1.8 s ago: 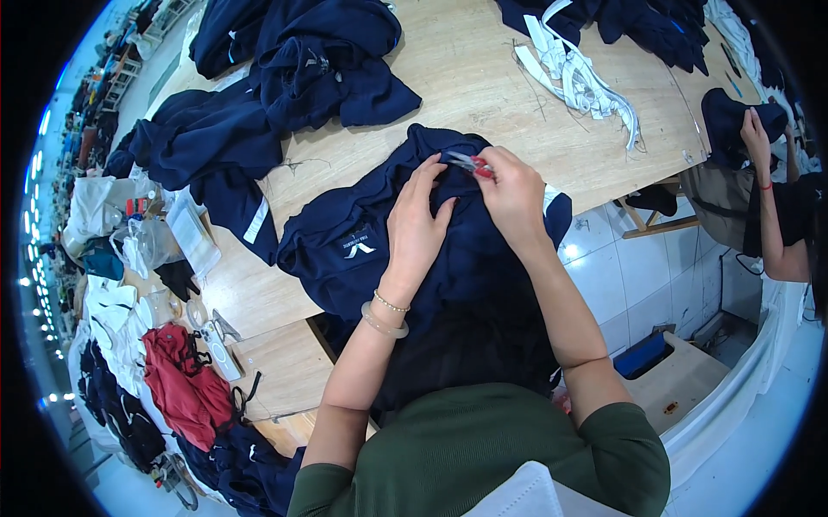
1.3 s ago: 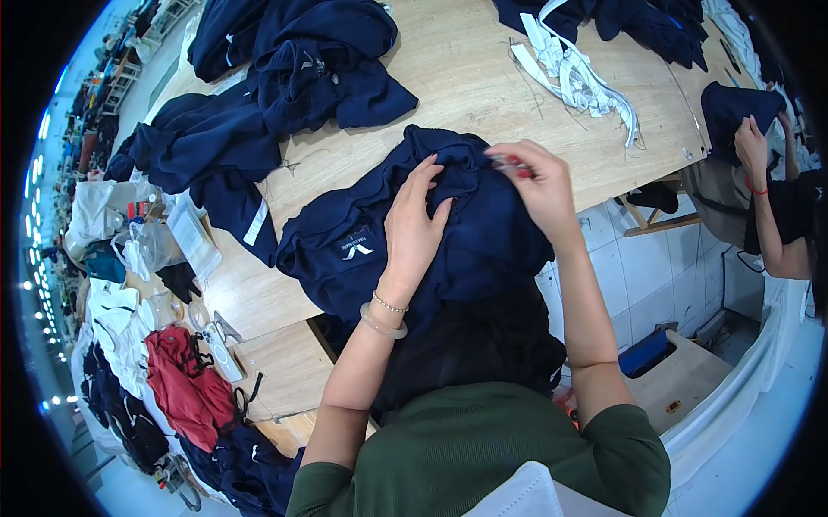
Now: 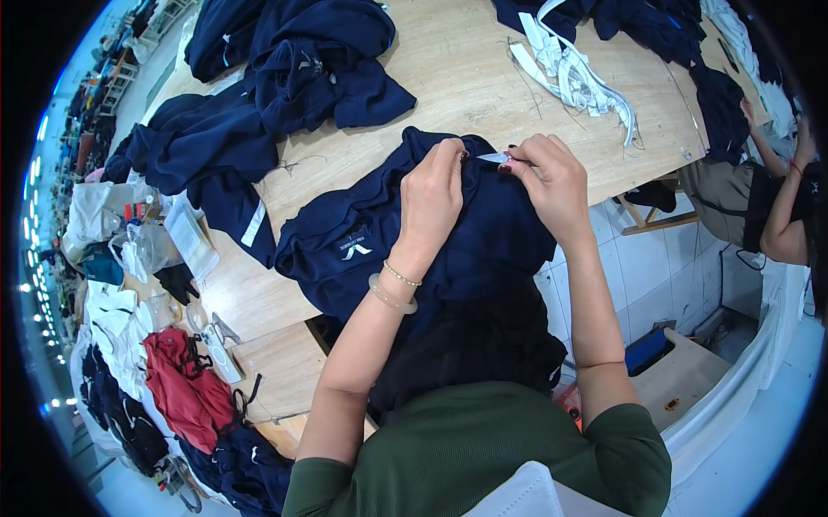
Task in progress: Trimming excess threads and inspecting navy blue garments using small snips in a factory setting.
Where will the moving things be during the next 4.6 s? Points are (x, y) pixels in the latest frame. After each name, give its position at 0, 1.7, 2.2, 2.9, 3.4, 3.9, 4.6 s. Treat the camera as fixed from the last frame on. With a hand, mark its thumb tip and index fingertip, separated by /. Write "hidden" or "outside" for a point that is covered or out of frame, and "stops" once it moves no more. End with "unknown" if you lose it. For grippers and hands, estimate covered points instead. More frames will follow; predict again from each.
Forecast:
red-handled thread snips: (506, 159) hidden (572, 121) (394, 161) (388, 159) (373, 193) (386, 175)
left hand: (460, 156)/(460, 152) (460, 156)/(461, 152) (533, 265)/(534, 260) (341, 235)/(333, 216) (355, 221)/(331, 191) (365, 232)/(329, 192) (289, 420)/(395, 405)

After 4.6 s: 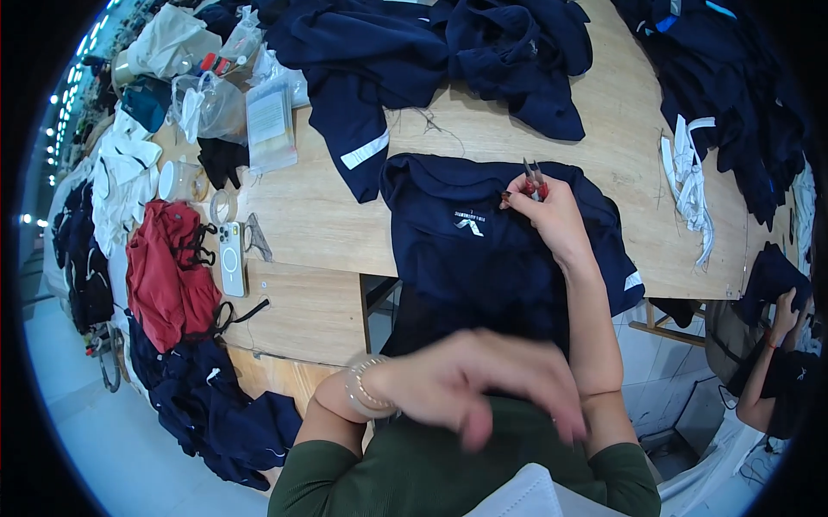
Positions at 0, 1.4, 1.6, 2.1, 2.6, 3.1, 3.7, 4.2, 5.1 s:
red-handled thread snips: (536, 184) (588, 400) (618, 248) (553, 189) (516, 191) (496, 173) (530, 166) (506, 210) (507, 204)
left hand: (489, 418)/(553, 412) (476, 200)/(482, 201) (477, 199)/(484, 202) (478, 212)/(485, 214) (484, 196)/(477, 193) (477, 193)/(475, 188) (474, 195)/(478, 195) (477, 207)/(480, 209) (478, 207)/(480, 210)
right hand: (507, 196)/(509, 199) (594, 487)/(501, 483) (614, 242)/(590, 279) (553, 181)/(544, 204) (520, 194)/(515, 210) (490, 181)/(486, 166) (527, 171)/(527, 172) (508, 211)/(510, 215) (496, 207)/(511, 208)

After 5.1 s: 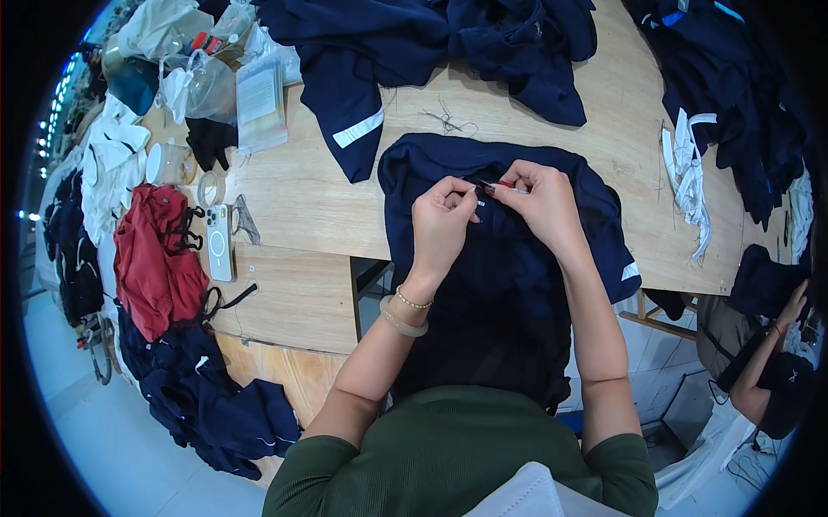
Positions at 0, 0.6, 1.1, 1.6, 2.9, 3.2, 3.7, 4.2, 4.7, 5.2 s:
red-handled thread snips: (503, 187) (652, 177) (606, 179) (617, 186) (657, 166) (641, 171) (640, 170) (656, 176) (641, 171) (627, 182)
left hand: (473, 189)/(476, 193) (284, 270)/(283, 268) (474, 210)/(476, 199) (392, 265)/(391, 267) (329, 156)/(336, 148) (334, 160)/(342, 150) (331, 162)/(340, 151) (344, 156)/(357, 148) (340, 160)/(360, 151) (367, 158)/(380, 150)
right hand: (492, 190)/(508, 191) (648, 180)/(639, 177) (599, 180)/(596, 170) (595, 187)/(593, 182) (642, 161)/(641, 168) (633, 174)/(637, 176) (633, 173)/(635, 176) (639, 173)/(632, 165) (634, 181)/(620, 172) (615, 191)/(606, 177)

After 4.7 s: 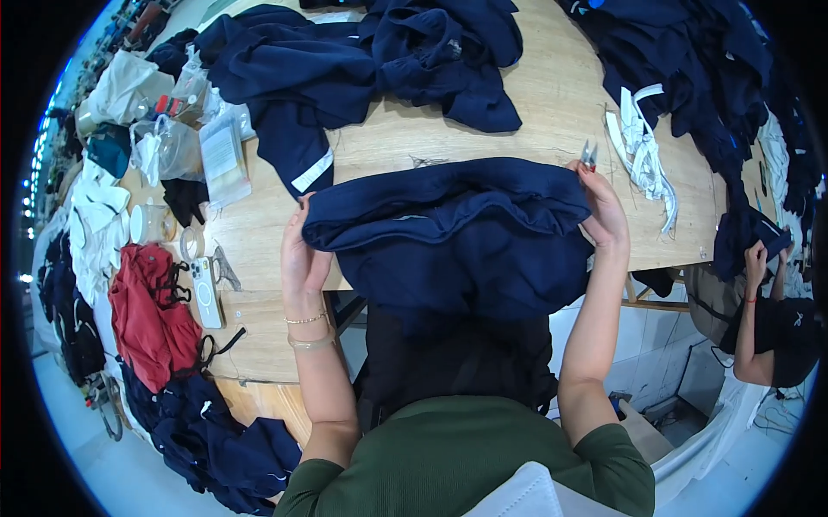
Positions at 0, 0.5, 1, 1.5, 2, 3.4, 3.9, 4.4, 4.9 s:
navy shorts with white logo and stripes: (459, 240) (454, 236) (459, 238) (461, 238) (440, 210) (447, 222) (443, 224) (438, 232) (437, 232)
red-handled thread snips: (589, 159) (574, 173) (564, 168) (566, 172) (627, 105) (553, 242) (511, 279) (522, 219) (507, 219)
left hand: (297, 203)/(314, 193) (320, 198)/(332, 189) (412, 188)/(413, 179) (319, 210)/(324, 191) (262, 160)/(251, 157) (358, 277)/(342, 279) (443, 215)/(459, 214) (437, 218)/(442, 215) (441, 220)/(451, 216)
right hand: (583, 170)/(569, 165) (562, 185)/(553, 173) (551, 182)/(545, 173) (553, 187)/(546, 176) (616, 115)/(623, 107) (543, 243)/(554, 213) (502, 261)/(503, 244) (514, 234)/(535, 217) (498, 234)/(520, 218)

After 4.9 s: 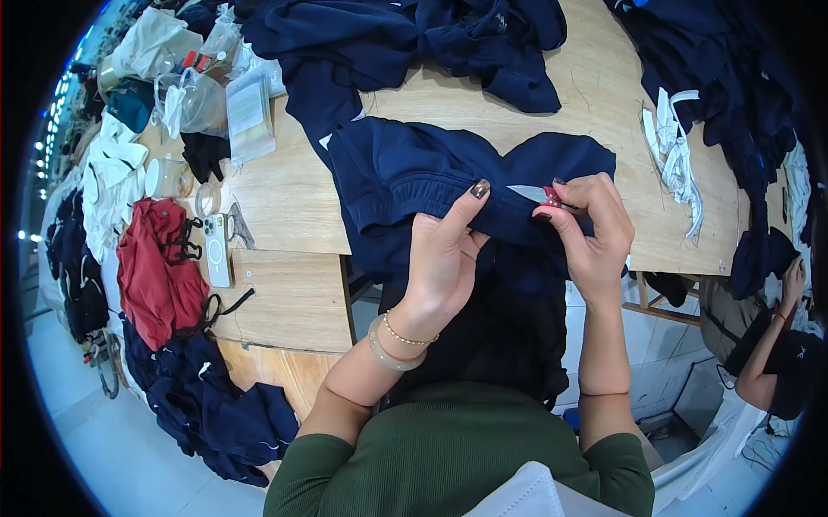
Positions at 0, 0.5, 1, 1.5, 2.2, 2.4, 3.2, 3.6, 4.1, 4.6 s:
red-handled thread snips: (545, 196) (540, 199) (569, 200) (597, 195) (527, 148) (498, 145) (498, 150) (492, 144) (496, 140) (507, 136)
left hand: (478, 189)/(489, 186) (478, 190)/(489, 187) (487, 190)/(492, 185) (373, 169)/(404, 150) (386, 168)/(423, 152) (416, 201)/(436, 225) (431, 134)/(437, 132) (433, 133)/(438, 130) (388, 122)/(399, 121) (421, 141)/(420, 140)
right hand: (535, 211)/(558, 197) (533, 211)/(556, 200) (526, 220)/(551, 187) (573, 190)/(573, 177) (501, 150)/(494, 140) (491, 155)/(481, 140) (494, 158)/(508, 144) (488, 154)/(501, 140) (493, 151)/(504, 138) (503, 147)/(516, 131)

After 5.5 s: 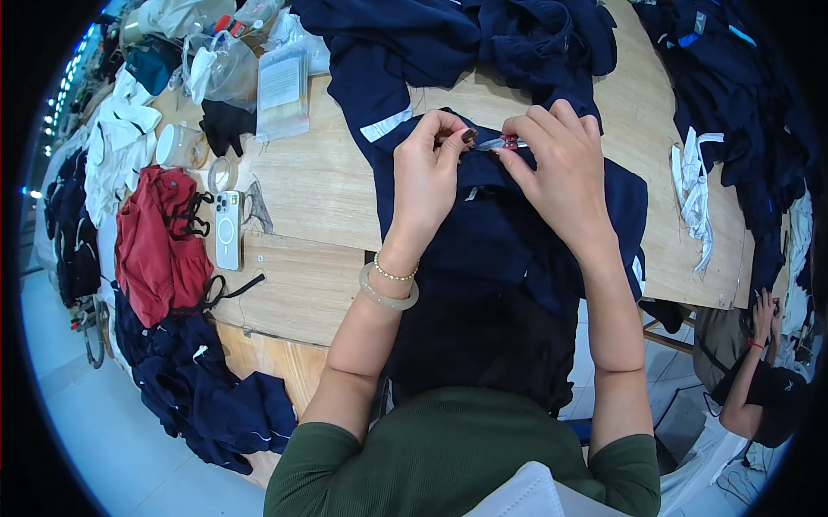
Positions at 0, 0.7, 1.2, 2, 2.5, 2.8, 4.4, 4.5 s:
navy shorts with white logo and stripes: (507, 211) (506, 207) (508, 207) (505, 208) (506, 210) (505, 207) (649, 337) (540, 227)
red-handled thread snips: (505, 143) (541, 162) (528, 140) (473, 143) (471, 146) (478, 133) hidden (783, 205)
left hand: (463, 129)/(466, 132) (455, 165)/(455, 159) (455, 171)/(455, 163) (440, 158)/(436, 154) (440, 159)/(436, 155) (414, 142)/(412, 143) (157, 348)/(112, 193) (225, 261)/(192, 140)
right hand: (504, 151)/(516, 140) (531, 174)/(543, 154) (524, 151)/(540, 134) (476, 148)/(481, 131) (473, 151)/(478, 137) (488, 141)/(497, 121) unknown

